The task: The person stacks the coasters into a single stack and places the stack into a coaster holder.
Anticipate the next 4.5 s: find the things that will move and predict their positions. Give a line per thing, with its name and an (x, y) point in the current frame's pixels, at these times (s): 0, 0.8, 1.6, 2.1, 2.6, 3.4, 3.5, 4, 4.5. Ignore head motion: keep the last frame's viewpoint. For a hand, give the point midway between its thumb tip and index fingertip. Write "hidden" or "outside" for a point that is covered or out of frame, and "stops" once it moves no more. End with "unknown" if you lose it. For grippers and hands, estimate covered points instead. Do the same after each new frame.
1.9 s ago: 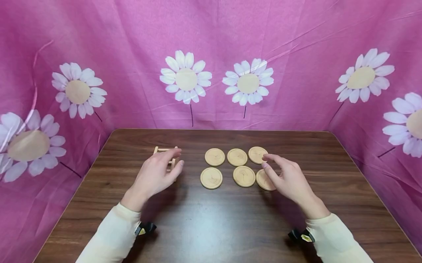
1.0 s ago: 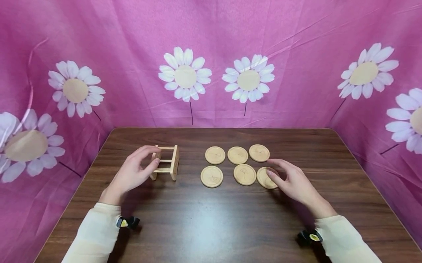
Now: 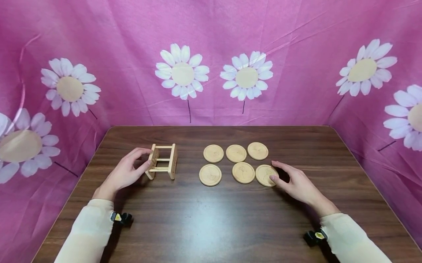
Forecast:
round wooden coaster: (266, 175) (267, 175) (267, 173) (266, 172) (261, 170) (250, 170) (249, 170) (246, 170) (245, 171)
right hand: (277, 171) (275, 177) (275, 176) (273, 173) (269, 172) (257, 172) (256, 172) (253, 172) (252, 173)

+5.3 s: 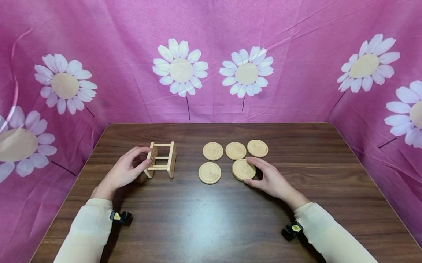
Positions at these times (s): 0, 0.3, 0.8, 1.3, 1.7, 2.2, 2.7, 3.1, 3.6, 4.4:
right hand: (251, 171) (251, 170) (258, 164) (264, 157) (268, 152) stops

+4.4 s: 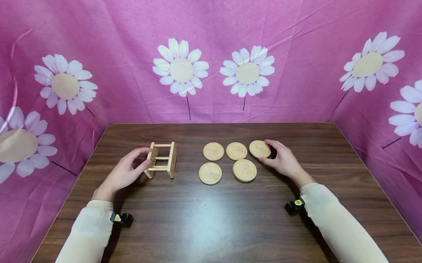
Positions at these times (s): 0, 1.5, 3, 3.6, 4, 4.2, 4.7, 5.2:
round wooden coaster: (260, 149) (250, 164) (246, 168) stops
right hand: (269, 150) (258, 165) (256, 161) (254, 150) (251, 145) (250, 144) (248, 148) (246, 149)

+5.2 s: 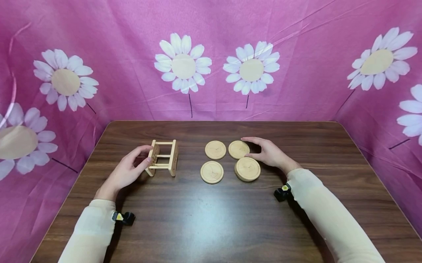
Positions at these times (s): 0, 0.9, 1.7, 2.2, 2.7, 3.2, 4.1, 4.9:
round wooden coaster: (239, 150) (238, 147) (240, 147) (243, 145) (247, 146) (249, 153) (250, 165) (249, 167)
right hand: (248, 148) (248, 147) (246, 146) (250, 145) (254, 146) (257, 154) (259, 167) (258, 168)

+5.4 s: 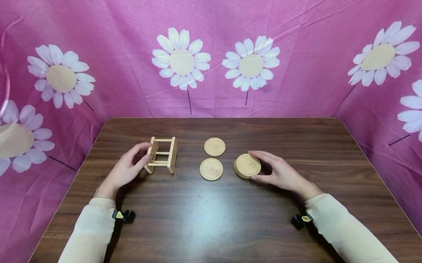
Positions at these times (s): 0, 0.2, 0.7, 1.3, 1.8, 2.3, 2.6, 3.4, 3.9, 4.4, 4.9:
right hand: (256, 165) (256, 163) (249, 154) (240, 147) (230, 144) (226, 143) (224, 144) unknown

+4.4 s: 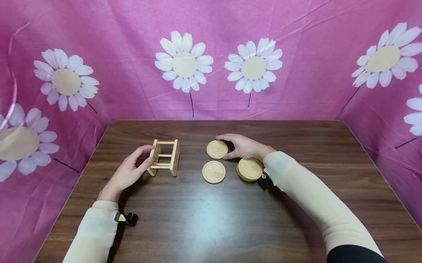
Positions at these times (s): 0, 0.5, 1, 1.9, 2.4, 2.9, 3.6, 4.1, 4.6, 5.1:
round wooden coaster: (217, 149) (217, 149) (217, 149) (232, 146) (241, 153) (248, 161) (251, 165) stops
right hand: (224, 148) (223, 148) (223, 148) (239, 146) (248, 152) (256, 160) (259, 166) (259, 166) (258, 165) (247, 163)

